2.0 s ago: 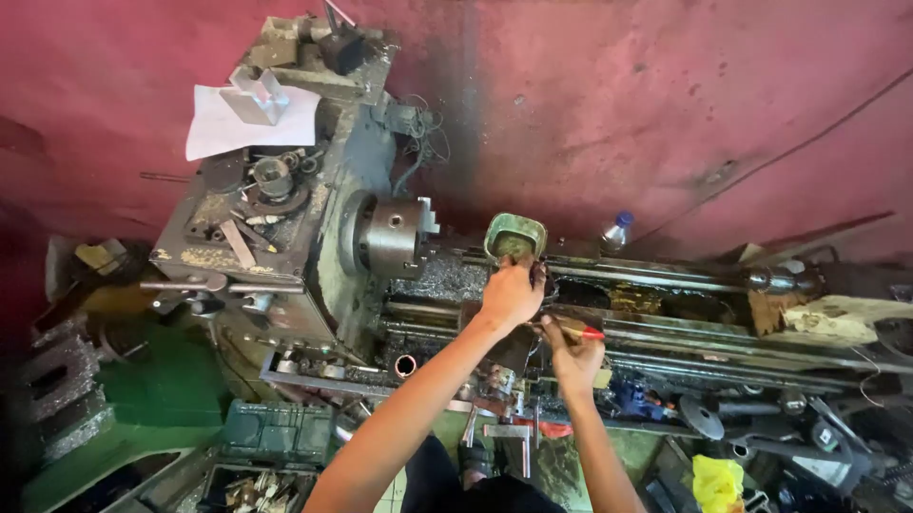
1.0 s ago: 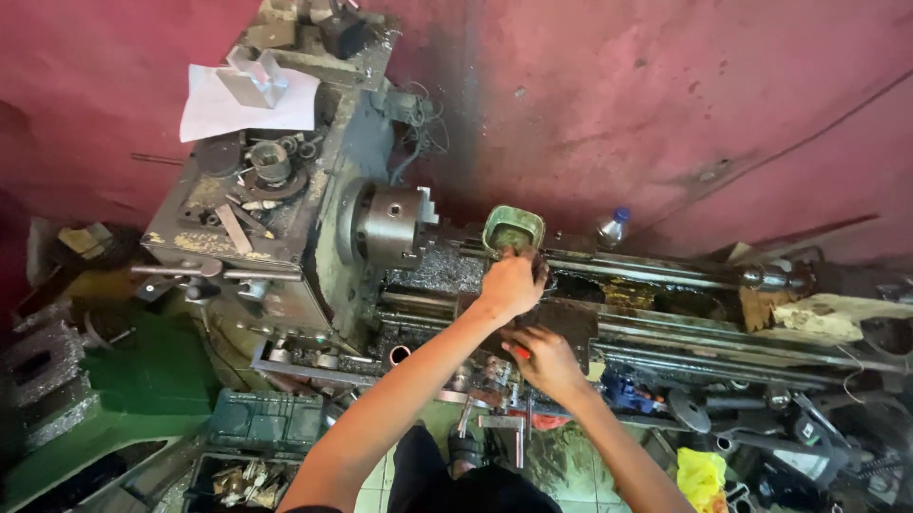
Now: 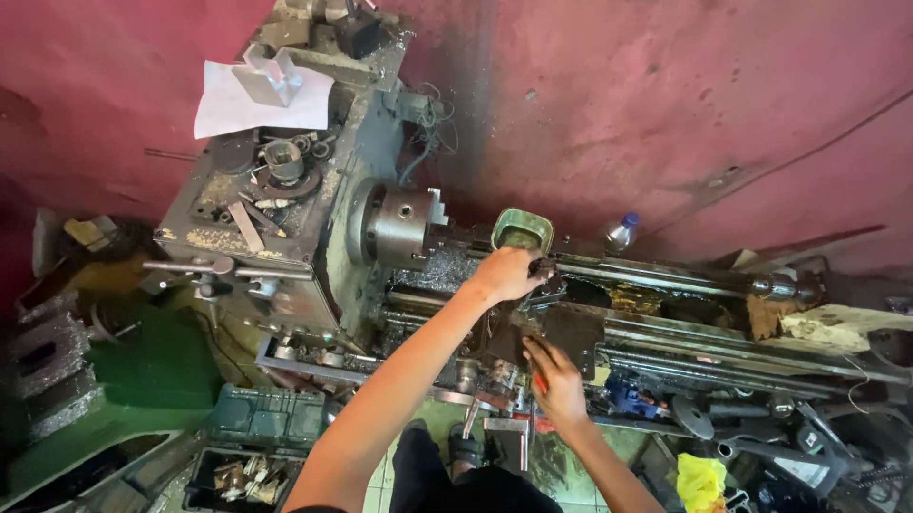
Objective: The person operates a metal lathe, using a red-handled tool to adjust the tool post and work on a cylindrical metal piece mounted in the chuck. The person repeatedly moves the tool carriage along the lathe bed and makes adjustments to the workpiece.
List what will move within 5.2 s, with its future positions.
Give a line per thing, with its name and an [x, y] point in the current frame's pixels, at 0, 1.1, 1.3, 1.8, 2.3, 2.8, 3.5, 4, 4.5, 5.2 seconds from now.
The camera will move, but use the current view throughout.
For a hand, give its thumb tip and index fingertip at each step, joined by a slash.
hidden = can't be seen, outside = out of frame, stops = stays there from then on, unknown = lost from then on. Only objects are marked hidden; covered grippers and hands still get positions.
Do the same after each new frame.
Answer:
red-handled brush: [535, 365] [517, 334] [519, 325] [522, 323] [526, 325] [497, 325] [476, 321] [475, 309] [474, 298] [474, 295]
left hand: [547, 278]/[542, 261] [549, 282]/[543, 267] [549, 283]/[542, 270] [548, 284]/[542, 265] [547, 282]/[542, 271] [445, 269]/[439, 243] [434, 234]/[418, 201] stops
right hand: [542, 376]/[529, 336] [509, 354]/[512, 355] [509, 333]/[513, 333] [516, 344]/[515, 342] [518, 332]/[517, 331] [494, 338]/[486, 328] [476, 330]/[479, 332] [474, 317]/[480, 319] [471, 305]/[480, 309] [472, 308]/[485, 308]

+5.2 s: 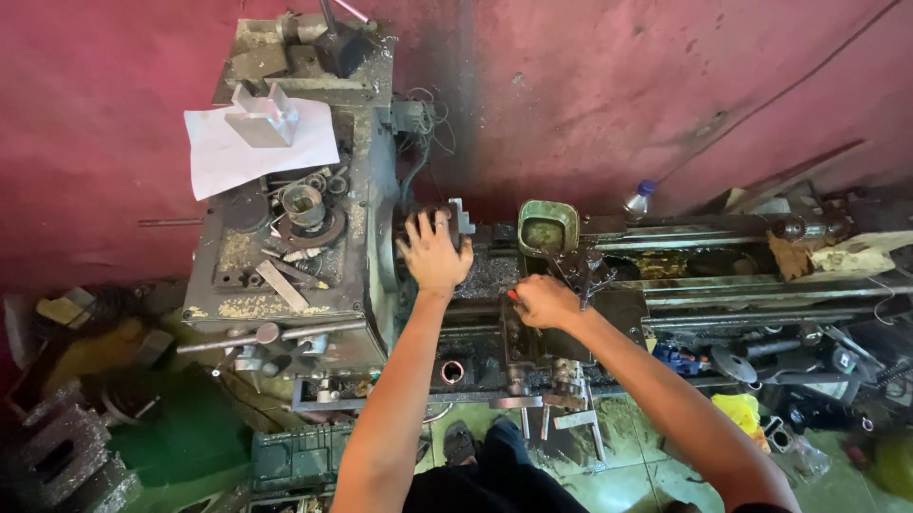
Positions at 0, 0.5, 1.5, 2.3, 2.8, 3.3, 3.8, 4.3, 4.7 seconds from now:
right hand: [517, 312]/[529, 308] [523, 297]/[527, 294] [523, 295]/[536, 295] [520, 303]/[533, 302] [523, 304]/[532, 299] [511, 307]/[517, 308] [515, 320]/[517, 318] [509, 319]/[515, 311] [511, 323]/[513, 319]

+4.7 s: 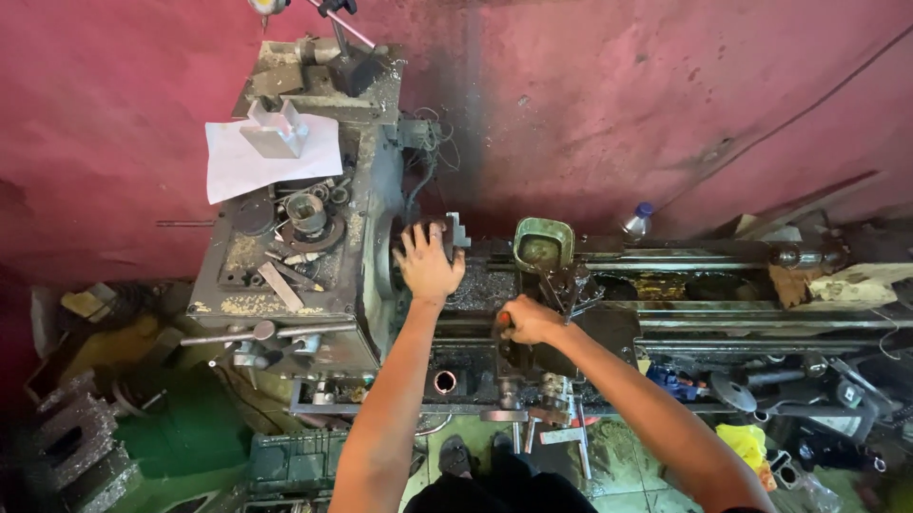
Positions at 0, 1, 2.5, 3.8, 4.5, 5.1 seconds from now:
red-handled brush: [504, 323] [503, 327] [505, 339] [506, 350] [503, 350] [500, 345]
right hand: [502, 336]/[505, 332] [504, 348]/[506, 339] [509, 361]/[511, 347] [516, 365]/[515, 356] [508, 370]/[513, 362] [506, 359]/[510, 355]

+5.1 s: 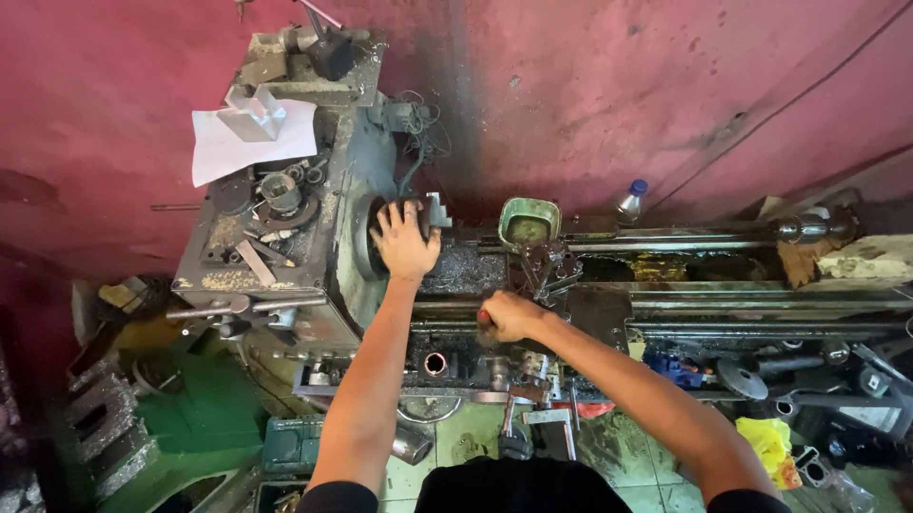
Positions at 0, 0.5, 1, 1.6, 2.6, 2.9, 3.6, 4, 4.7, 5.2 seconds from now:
red-handled brush: [485, 323] [483, 322] [487, 310] [481, 304] [472, 281] [470, 275] [455, 279] [464, 275] [449, 284] [450, 280]
right hand: [490, 338]/[495, 333] [491, 340]/[493, 333] [491, 329]/[494, 321] [484, 322]/[487, 316] [467, 300]/[472, 295] [470, 289]/[477, 285] [459, 299]/[464, 292] [465, 291]/[471, 282] [438, 289]/[448, 295] [444, 295]/[447, 291]

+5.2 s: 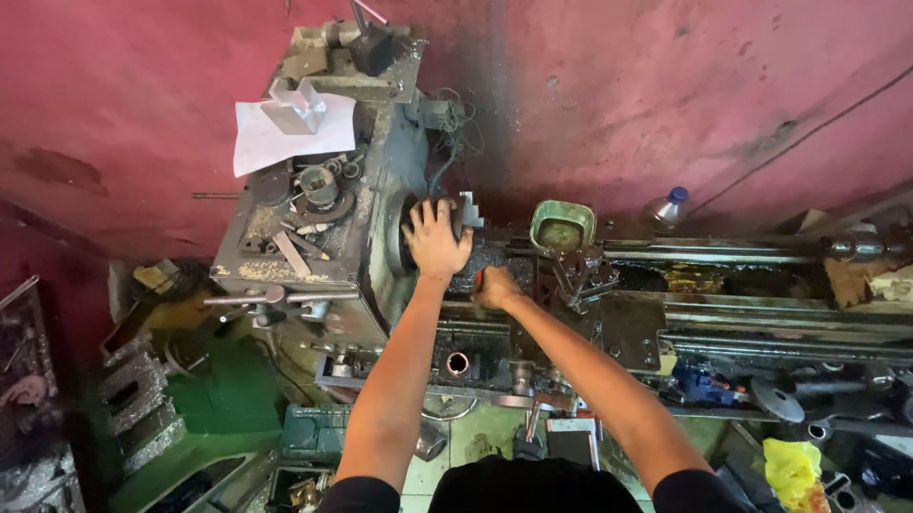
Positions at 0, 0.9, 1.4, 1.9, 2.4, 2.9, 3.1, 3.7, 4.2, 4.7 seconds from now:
red-handled brush: [479, 282] [477, 281] [463, 289] [462, 292] [464, 287] [473, 289] [474, 289] [484, 287] [494, 284] [509, 294]
right hand: [473, 297]/[476, 293] [477, 303]/[483, 293] [450, 301]/[452, 292] [443, 298]/[453, 290] [450, 296]/[457, 286] [468, 285]/[471, 293] [461, 298]/[465, 300] [484, 302]/[493, 291] [504, 298]/[504, 286] [511, 301]/[514, 296]

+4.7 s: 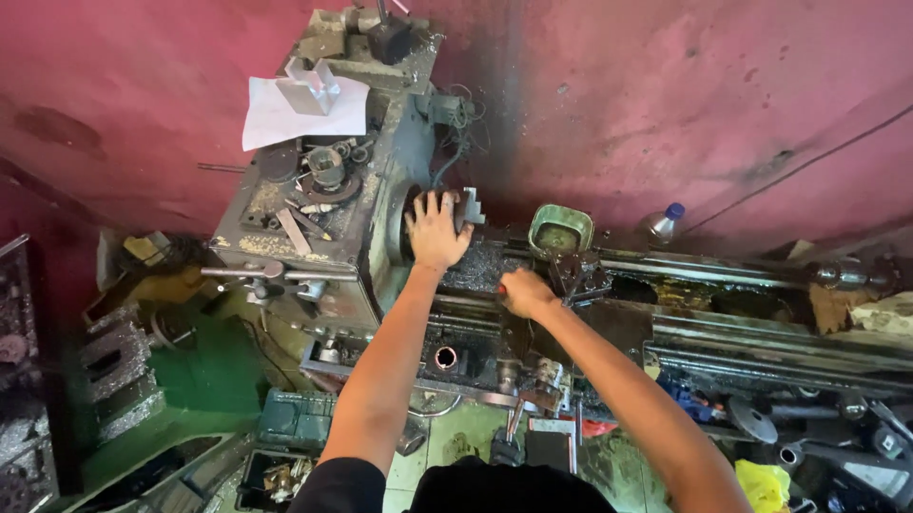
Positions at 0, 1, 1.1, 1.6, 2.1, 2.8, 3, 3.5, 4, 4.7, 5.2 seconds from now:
red-handled brush: [502, 292] [506, 290] [506, 292] [507, 306] [508, 307] [496, 333] [491, 334] [494, 313] [503, 307] [498, 307] [491, 306]
right hand: [504, 299]/[508, 295] [512, 299]/[515, 292] [509, 305]/[513, 296] [506, 313]/[513, 307] [508, 323]/[511, 311] [505, 353]/[506, 344] [497, 357]/[504, 347] [503, 321]/[503, 317] [515, 315]/[511, 311] [510, 324]/[506, 317] [497, 332]/[498, 323]

